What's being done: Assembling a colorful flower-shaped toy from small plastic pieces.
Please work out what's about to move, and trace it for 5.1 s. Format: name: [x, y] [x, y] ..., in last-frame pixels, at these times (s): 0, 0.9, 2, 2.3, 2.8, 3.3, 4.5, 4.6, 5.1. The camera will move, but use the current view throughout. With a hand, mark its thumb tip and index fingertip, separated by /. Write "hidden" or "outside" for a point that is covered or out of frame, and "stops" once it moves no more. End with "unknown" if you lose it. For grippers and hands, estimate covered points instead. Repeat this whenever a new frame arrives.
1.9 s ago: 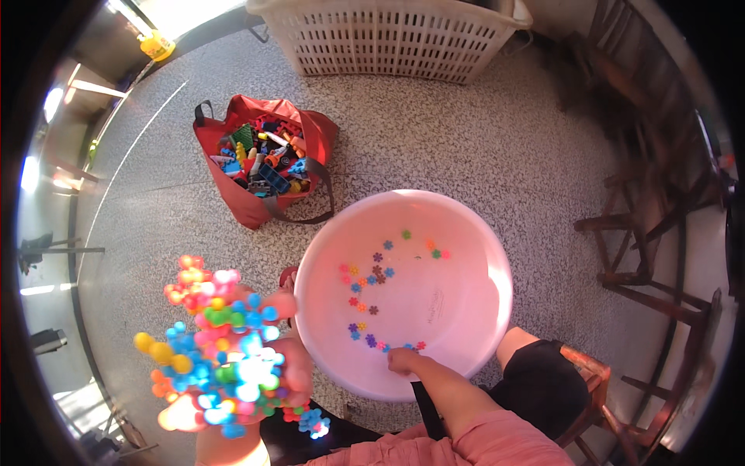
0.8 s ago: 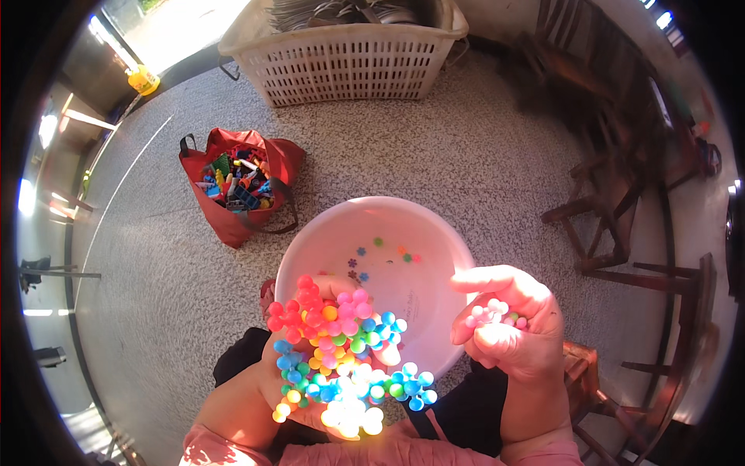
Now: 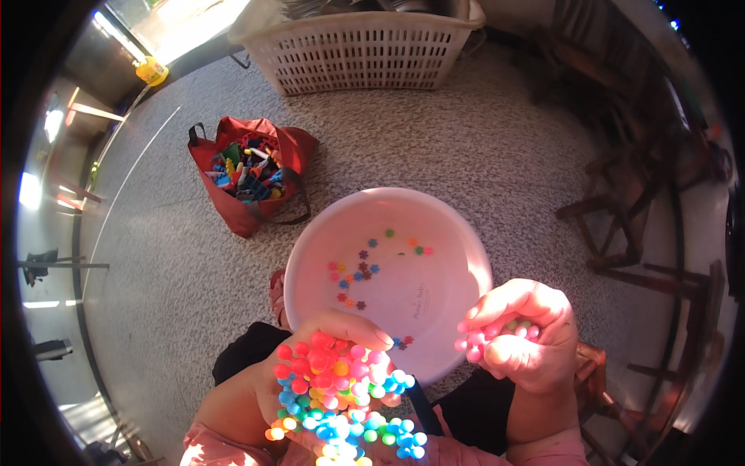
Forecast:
multicolored flower-piece toy assembly: [338, 396] [346, 409] [353, 388] [347, 393] [321, 395] [330, 393] [302, 362] [311, 349] [343, 378]
handful of small plastic flower pieces: [498, 336] [483, 357] [470, 353] [468, 352] [467, 354] [447, 351] [470, 338] [461, 337] [477, 336]
pink plastic flower piece: [471, 344] [438, 383] [430, 370] [426, 373] [423, 373] [416, 360] hidden hidden hidden
green and blue flower-piece pair: hidden hidden hidden hidden [378, 409] [405, 382] [428, 366] [428, 365] [447, 360]
blue, green and orange flower-piece branch: hidden hidden hidden hidden hidden hidden [269, 334] [277, 325] [298, 365]
left hand: [329, 438]/[368, 329] [337, 437]/[380, 330] [331, 440]/[385, 315] [321, 439]/[383, 335] [319, 420]/[379, 334] [307, 428]/[386, 342] [271, 361]/[390, 298] [264, 344]/[383, 284] [290, 453]/[387, 296]
right hand: [485, 346]/[477, 321] [459, 392]/[452, 359] [438, 393]/[442, 358] [429, 388]/[435, 357] [436, 384]/[434, 352] [424, 365]/[403, 346] [465, 366]/[441, 343] [454, 366]/[428, 322] [465, 354]/[446, 322]

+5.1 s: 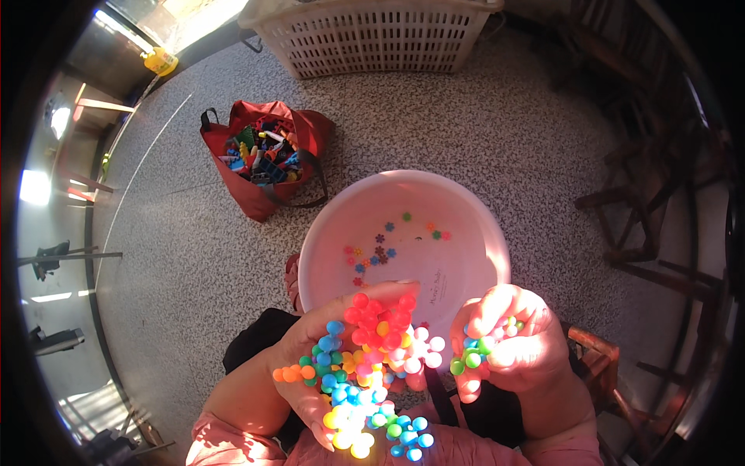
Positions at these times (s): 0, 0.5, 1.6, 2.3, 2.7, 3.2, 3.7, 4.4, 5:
multicolored flower-piece toy assembly: [363, 373] [375, 399] [365, 363] [370, 391] [376, 372] [380, 352] [387, 325] [388, 239] [398, 233]
handful of small plastic flower pieces: [504, 330] [480, 355] [502, 339] hidden hidden hidden hidden [492, 266] [501, 257]
pink plastic flower piece: hidden hidden hidden hidden hidden hidden hidden [474, 236] [478, 217]
green and blue flower-piece pair: [471, 354] [451, 381] [459, 355] [475, 378] [451, 365] [441, 343] [438, 310] [429, 181] [440, 182]
blue, green and orange flower-piece branch: [314, 359] [326, 399] [323, 349] [327, 386] [334, 371] [342, 357] [345, 323] [356, 221] [360, 221]
left hand: [304, 453]/[410, 285] [365, 394]/[406, 323] [315, 429]/[406, 300] [343, 426]/[390, 338] [362, 423]/[400, 319] [382, 414]/[406, 308] [384, 390]/[397, 275] [381, 235]/[405, 203] [385, 229]/[408, 197]
right hand: [490, 348]/[472, 314] [448, 406]/[451, 362] [462, 368]/[457, 336] [485, 398]/[488, 376] [473, 390]/[465, 380] [462, 368]/[453, 351] [449, 324]/[448, 310] [490, 234]/[477, 212] [500, 221]/[489, 198]

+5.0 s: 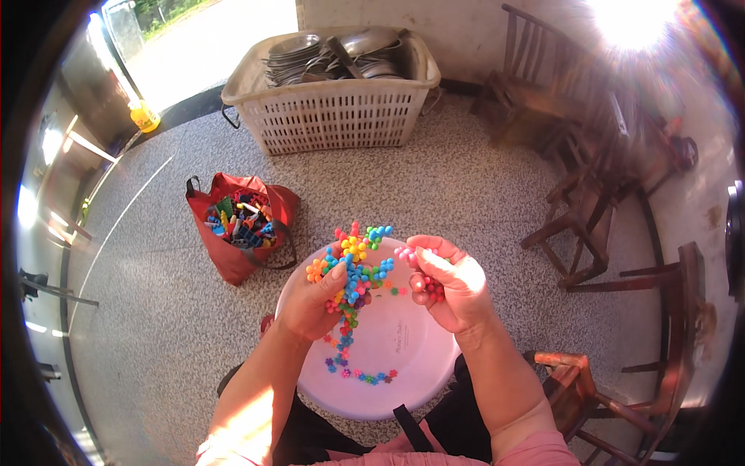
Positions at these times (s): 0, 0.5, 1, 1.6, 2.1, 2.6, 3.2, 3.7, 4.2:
multicolored flower-piece toy assembly: [353, 273] [394, 293] [413, 310] [414, 296] [402, 300] [389, 298] [390, 300] [388, 301] [378, 300]
handful of small plastic flower pieces: [427, 281] [462, 282] [500, 294] [492, 292] [474, 301] [464, 302] [460, 299] [454, 300] [445, 308]
pink plastic flower piece: [406, 255] [454, 267] [476, 294] [459, 294] [441, 307] [426, 306] stops
green and blue flower-piece pair: [378, 235] [429, 265] [442, 290] [442, 275] [428, 279] [416, 276] stops
blue, green and orange flower-piece branch: [326, 266] [368, 284] [388, 303] [391, 298] [375, 302] [362, 300] [364, 300] [363, 300] [346, 291]
left hand: [343, 267]/[359, 249] [386, 287]/[399, 265] [405, 310]/[416, 289] [420, 317]/[406, 260] [415, 329]/[397, 263] [404, 330]/[385, 261] [404, 327]/[386, 263] [399, 329]/[385, 266] [386, 309]/[377, 268]
right hand: [421, 255]/[413, 242] [468, 257]/[458, 263] [493, 285]/[484, 285] [472, 296]/[461, 284] [452, 311]/[443, 298] [437, 308]/[430, 302] [436, 305]/[424, 298] [429, 311]/[420, 308] [439, 302]/[430, 299]

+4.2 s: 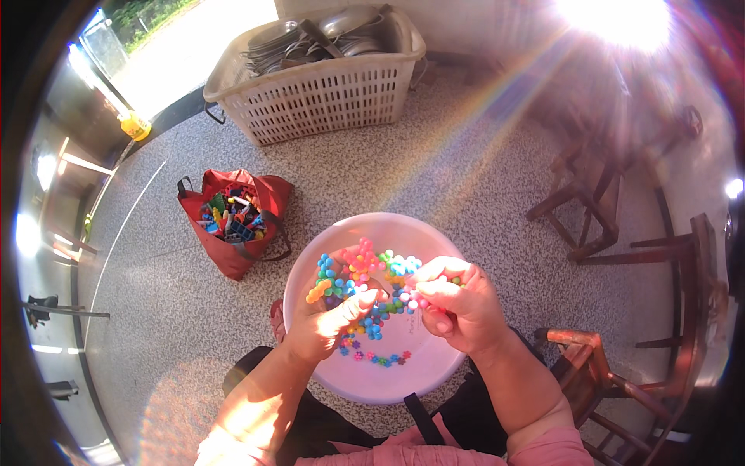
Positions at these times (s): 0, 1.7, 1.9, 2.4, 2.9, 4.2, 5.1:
multicolored flower-piece toy assembly: [361, 289] [369, 308] [369, 317] [372, 310] [359, 306] [341, 302] [337, 306]
handful of small plastic flower pieces: [433, 296] [461, 301] [457, 308] [463, 311] hidden [460, 337] [443, 358]
green and blue flower-piece pair: [399, 263] [397, 257] [398, 267] [395, 253] [362, 239] [325, 238] [316, 248]
blue, green and orange flower-piece branch: [326, 282] [449, 271] [447, 278] [462, 284] [452, 309] [426, 358] [402, 349]
left hand: [369, 299]/[360, 255] [357, 339]/[359, 259] [352, 343]/[375, 286] [345, 345]/[377, 298] [364, 344]/[364, 290] [346, 354]/[345, 286] [350, 341]/[342, 303]
right hand: [426, 289]/[416, 286] [467, 274]/[433, 255] [466, 282]/[433, 272] [476, 291]/[444, 277] [446, 334]/[440, 298] [423, 369]/[420, 335] [407, 357]/[403, 336]

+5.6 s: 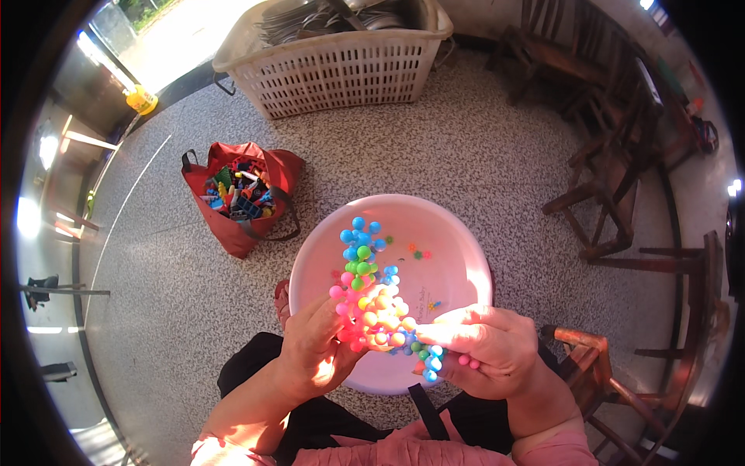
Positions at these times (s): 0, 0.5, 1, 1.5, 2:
multicolored flower-piece toy assembly: [372, 310] [360, 306] [347, 314] [339, 336] [329, 337]
handful of small plastic flower pieces: [469, 361] [458, 356] [478, 317] [457, 315] [455, 326]
pink plastic flower piece: hidden hidden [468, 305] [448, 301] [482, 248]
green and blue flower-piece pair: [362, 248] [346, 235] [307, 239] [321, 260] [321, 250]
blue, green and orange flower-piece branch: [425, 355] [414, 351] [383, 386] [347, 427] [305, 427]
left hand: [377, 333]/[381, 315] [376, 338]/[374, 297] [333, 367]/[362, 291] [312, 362]/[356, 293] [306, 350]/[365, 289]
right hand: [434, 363]/[431, 335] [420, 365]/[411, 327] [481, 301]/[447, 277] [456, 287]/[440, 286] [440, 305]/[427, 292]

